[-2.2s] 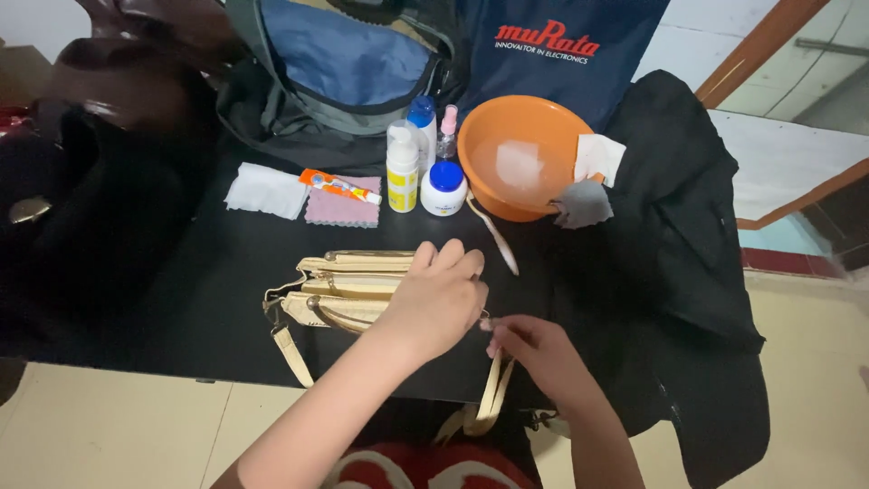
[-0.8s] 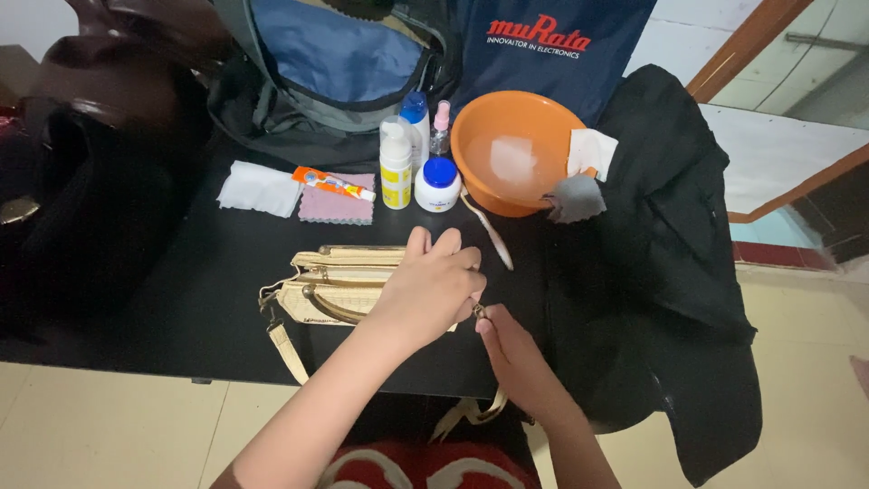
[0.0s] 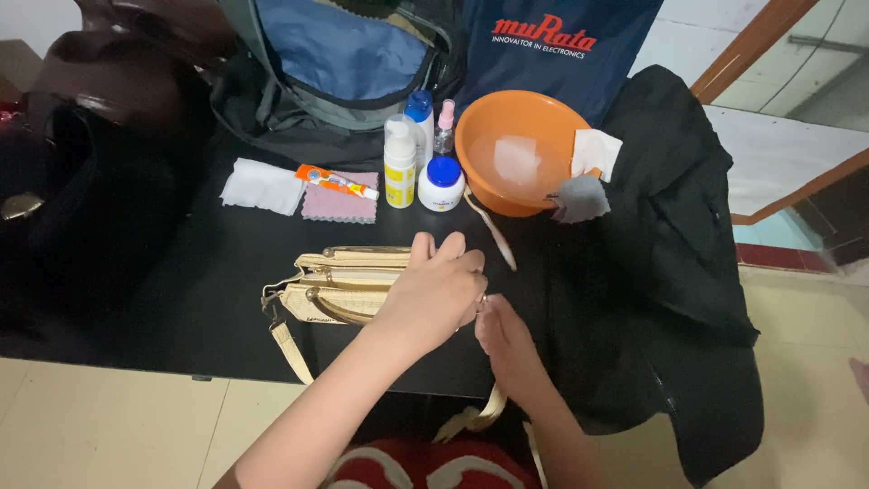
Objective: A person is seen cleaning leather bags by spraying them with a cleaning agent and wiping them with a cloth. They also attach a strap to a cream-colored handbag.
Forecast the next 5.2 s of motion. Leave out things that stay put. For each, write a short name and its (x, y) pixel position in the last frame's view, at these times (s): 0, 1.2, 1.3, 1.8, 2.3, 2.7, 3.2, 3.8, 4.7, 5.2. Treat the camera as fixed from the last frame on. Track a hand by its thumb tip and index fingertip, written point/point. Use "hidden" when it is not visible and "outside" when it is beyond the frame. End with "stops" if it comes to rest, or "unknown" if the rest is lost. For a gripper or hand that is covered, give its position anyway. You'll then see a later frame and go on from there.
cream handbag: (369, 285) (382, 297) (382, 297) (413, 284) (413, 284) (408, 283) (403, 283) (393, 285) (350, 303) (350, 303)
cream shoulder strap: (493, 405) (485, 384) (480, 387) (288, 394) (284, 411) (278, 406) (282, 401) (278, 399) (384, 263) (491, 260)
left hand: (469, 293)/(466, 295) (268, 322)/(264, 337) (259, 326)/(260, 337) (241, 340)/(256, 339) (250, 344)/(265, 343) (255, 341)/(271, 332) (257, 335)/(274, 332) (240, 329)/(257, 332) (167, 364)/(170, 408) (475, 339)/(467, 279)
right hand: (487, 310)/(483, 330) (503, 272)/(503, 260) (489, 271)/(486, 254) (274, 319)/(252, 299) (282, 307)/(280, 321) (277, 315)/(293, 311) (277, 318)/(290, 311) (267, 322)/(260, 305) (449, 366)/(445, 398) (464, 266)/(441, 238)

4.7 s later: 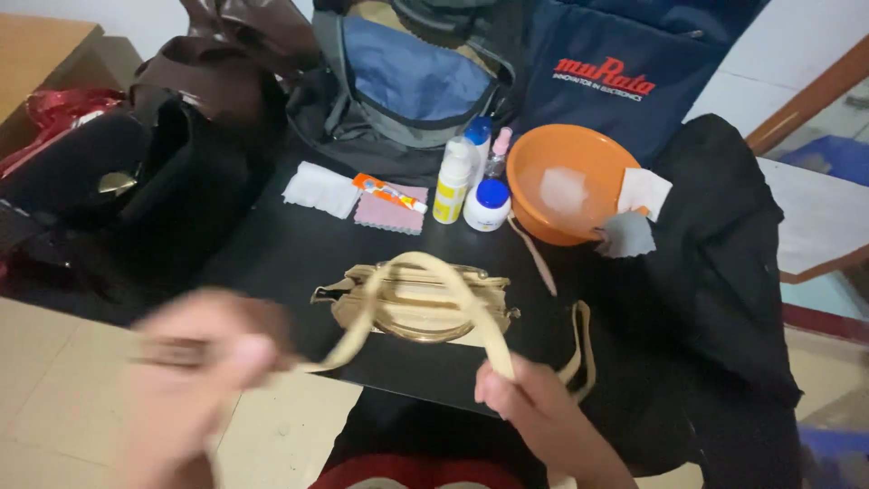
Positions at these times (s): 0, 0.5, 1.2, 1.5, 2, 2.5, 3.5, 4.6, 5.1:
cream shoulder strap: (441, 269) (553, 279) (578, 263) (509, 213) (615, 259) (618, 289) (777, 158) (687, 217) (687, 217)
left hand: (251, 332)/(246, 372) (528, 348)/(520, 293) (622, 177)/(582, 184) (401, 50)/(460, 84) (678, 298)/(667, 211) (665, 267)/(615, 181) (439, 291)/(445, 214) (378, 344)/(357, 252) (375, 349)/(378, 269)
right hand: (487, 377)/(479, 408) (522, 279)/(500, 252) (512, 304)/(553, 273) (553, 331)/(547, 310) (632, 280)/(621, 269) (649, 268)/(691, 226) (750, 200)/(807, 157) (576, 263)/(577, 239) (487, 295)/(483, 275)

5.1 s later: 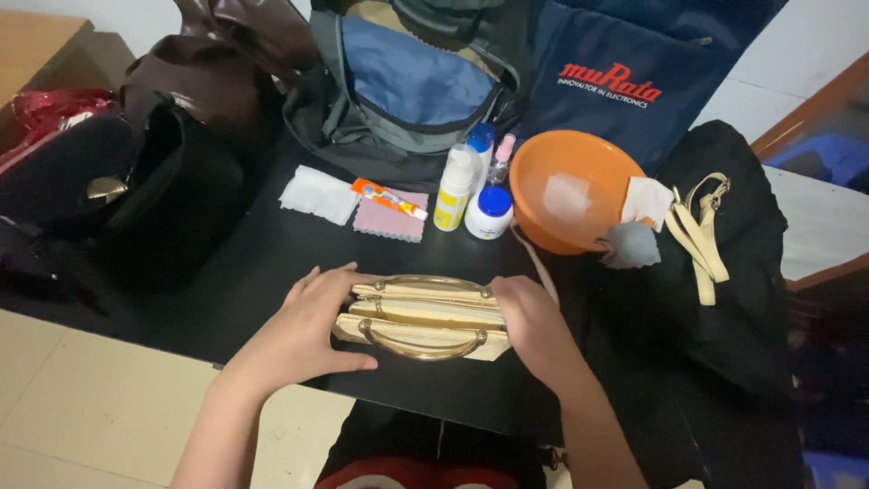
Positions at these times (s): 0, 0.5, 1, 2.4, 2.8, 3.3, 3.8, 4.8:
cream handbag: (424, 318) (426, 313) (424, 319) (448, 306) (445, 303) (449, 297) (420, 313) (380, 306)
left hand: (376, 369)/(379, 286) (378, 352)/(387, 258) (391, 363)/(390, 272) (431, 305)/(441, 281) (379, 294)/(396, 303) (368, 298)/(385, 300) (324, 276)/(344, 280) (327, 340)/(345, 335)
right hand: (491, 311)/(487, 290) (463, 379)/(480, 263) (466, 354)/(489, 265) (468, 307)/(454, 305) (567, 314)/(542, 327) (567, 336)/(548, 364) (511, 346)/(488, 361) (533, 249)/(533, 233)

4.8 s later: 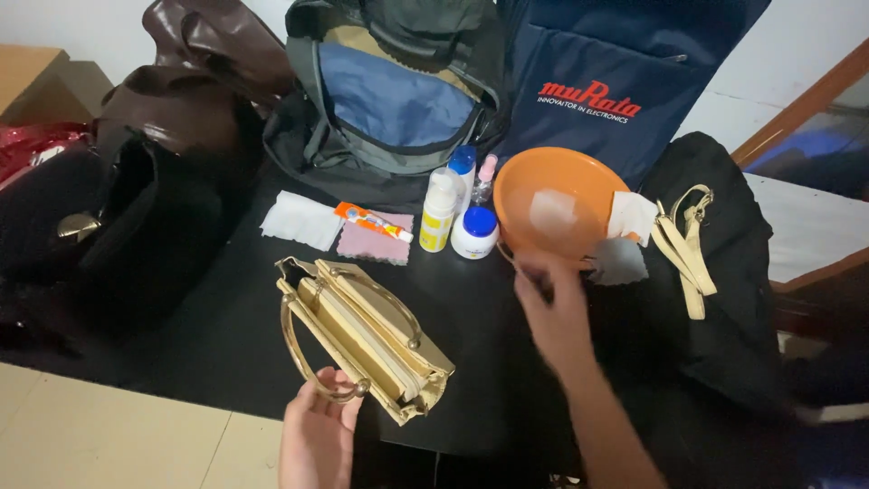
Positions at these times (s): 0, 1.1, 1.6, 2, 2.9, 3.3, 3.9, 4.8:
cream handbag: (364, 340) (367, 341) (390, 323) (391, 316) (387, 316) (395, 317) (394, 318) (386, 317)
clear spray bottle with pink nozzle: (483, 186) (618, 300) (539, 352) (535, 372) (535, 375) (537, 376) (534, 376) (538, 397)
small clear bottle cap: (489, 164) (685, 260) (557, 340) (553, 338) (555, 339) (557, 339) (554, 339) (545, 353)
left hand: (309, 379)/(328, 373) (363, 429)/(316, 345) (434, 349)/(400, 304) (407, 364)/(403, 299) (402, 244)/(375, 254) (391, 261)/(384, 227) (385, 267)/(381, 254) (413, 415)/(401, 361)
right hand: (519, 276)/(519, 259) (694, 252)/(653, 254) (523, 344)/(540, 331) (515, 369)/(524, 351) (514, 374)/(523, 355) (515, 373)/(524, 356) (513, 371)/(522, 354) (526, 389)/(520, 416)

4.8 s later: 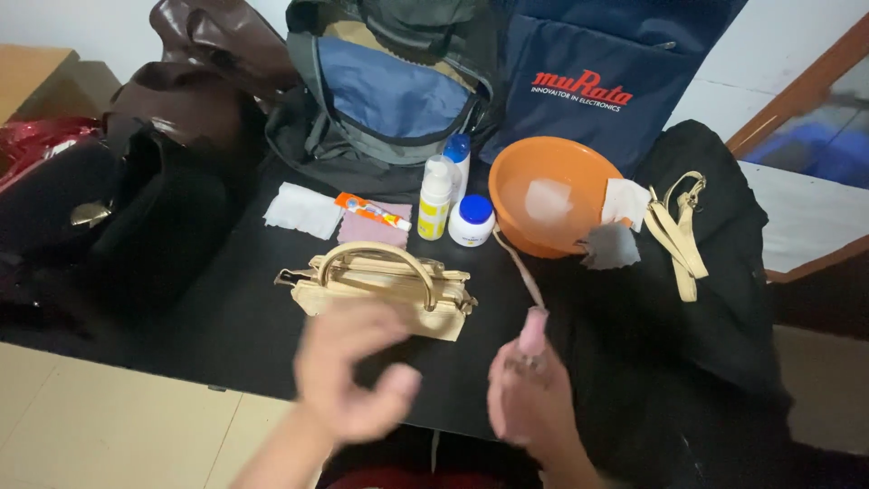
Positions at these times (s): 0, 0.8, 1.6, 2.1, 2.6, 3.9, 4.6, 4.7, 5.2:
cream handbag: (383, 292) (383, 292) (383, 292) (386, 305) (384, 307) (390, 316) stops
clear spray bottle with pink nozzle: (527, 364) (479, 416) (539, 389) (522, 391) (523, 401) (519, 356) (485, 323) (486, 327) (505, 352)
small clear bottle cap: (535, 325) (223, 287) (250, 314) stops
left hand: (403, 367)/(392, 319) (242, 290)/(254, 277) (335, 328)/(280, 244) (343, 318)/(328, 291) (322, 315)/(325, 296) (326, 364)/(328, 324) stops
right hand: (517, 360)/(512, 386) (451, 424)/(464, 403) (564, 346)/(553, 370) (539, 331)/(483, 406) (507, 345)/(532, 387) (503, 369)/(518, 318) (467, 341)/(477, 285) (470, 345)/(479, 288) (490, 363)/(496, 315)

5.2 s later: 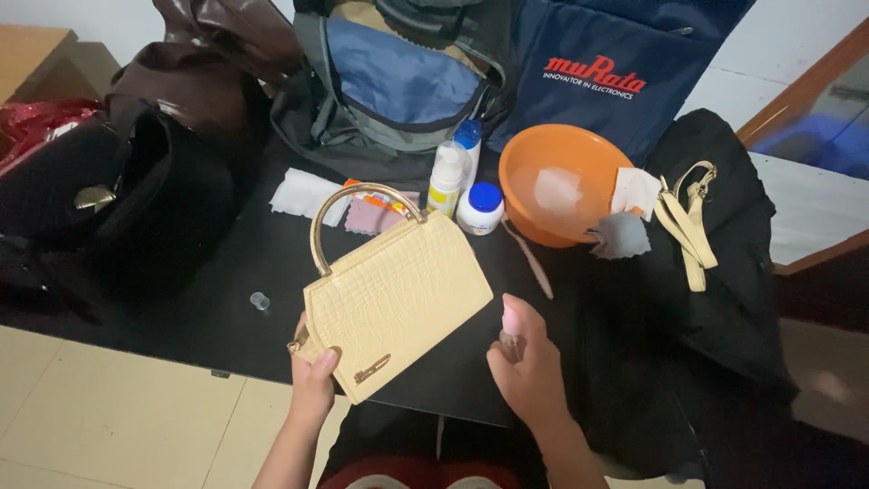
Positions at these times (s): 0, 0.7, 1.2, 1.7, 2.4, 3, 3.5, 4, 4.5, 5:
cream handbag: (398, 302) (408, 273) (414, 279) (411, 285) (416, 287) (411, 304) (393, 298) (392, 289) (396, 298) (390, 301)
clear spray bottle with pink nozzle: (512, 340) (470, 378) (447, 364) (453, 301) (469, 332) (508, 337) (541, 305) stops
white wiping cloth: (635, 192) (635, 192) (635, 192) (635, 192) (635, 192) (635, 192) (635, 192) (637, 189) (684, 178) (517, 348)
left hand: (336, 348)/(336, 305) (352, 301)/(347, 282) (367, 310)/(354, 282) (379, 322)/(362, 287) (370, 326)/(356, 289) (347, 342)/(343, 304) (322, 315)/(324, 293) (334, 317)/(327, 294) (361, 335)/(335, 299) (348, 327)/(335, 307)
right hand: (499, 350)/(506, 302) (460, 384)/(455, 339) (445, 367)/(430, 322) (447, 313)/(444, 260) (461, 337)/(460, 297) (483, 322)/(513, 307) (548, 290)/(561, 284) (667, 188)/(668, 213) (686, 187)/(698, 177) (519, 349)/(516, 313)

